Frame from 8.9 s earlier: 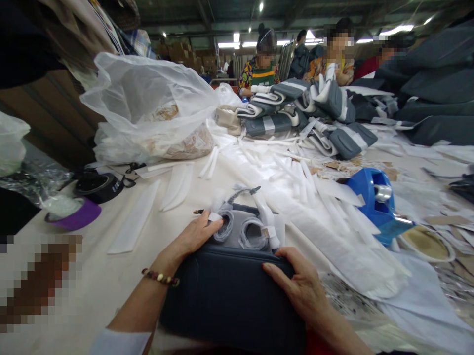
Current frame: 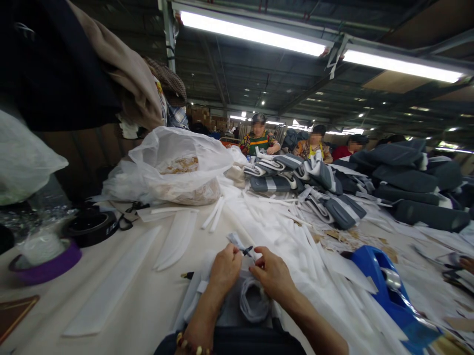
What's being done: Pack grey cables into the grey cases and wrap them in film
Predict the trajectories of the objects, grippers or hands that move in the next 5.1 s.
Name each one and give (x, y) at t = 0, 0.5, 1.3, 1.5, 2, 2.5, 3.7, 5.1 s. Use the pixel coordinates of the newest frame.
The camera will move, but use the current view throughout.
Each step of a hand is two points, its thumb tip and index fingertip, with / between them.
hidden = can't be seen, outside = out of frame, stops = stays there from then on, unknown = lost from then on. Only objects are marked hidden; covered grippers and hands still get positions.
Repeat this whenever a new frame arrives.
dark grey case with coiled cables: (237, 341) (237, 341) (237, 341) (237, 341) (237, 341) (237, 341) outside outside
translucent film strip: (241, 248) (243, 245) (253, 291) (209, 339) (228, 330) (230, 348) (223, 336) (224, 313)
left hand: (236, 254)/(241, 257) (246, 250)/(239, 238) (224, 275)/(245, 255) (204, 252)/(237, 242) (223, 239)/(237, 236) outside outside outside/(236, 338)
right hand: (252, 266)/(252, 252) (252, 253)/(254, 237) (234, 297)/(229, 294) (232, 351)/(222, 352) outside outside outside outside

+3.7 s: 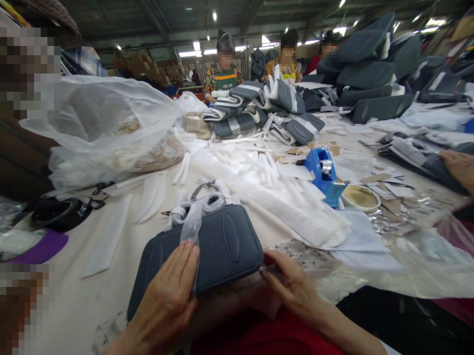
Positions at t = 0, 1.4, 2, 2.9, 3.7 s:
dark grey case with coiled cables: (200, 254) (192, 235) (199, 241) (207, 261) (208, 256)
translucent film strip: (190, 237) (185, 226) (192, 228) (213, 246) (214, 241)
left hand: (185, 286)/(199, 252) (194, 258)/(194, 232) (202, 263)/(203, 235) (222, 282)/(226, 257) (219, 292)/(220, 271)
right hand: (266, 271)/(260, 255) (243, 319)/(228, 311) (215, 336)/(203, 325) (250, 307)/(236, 307) (234, 275)/(223, 270)

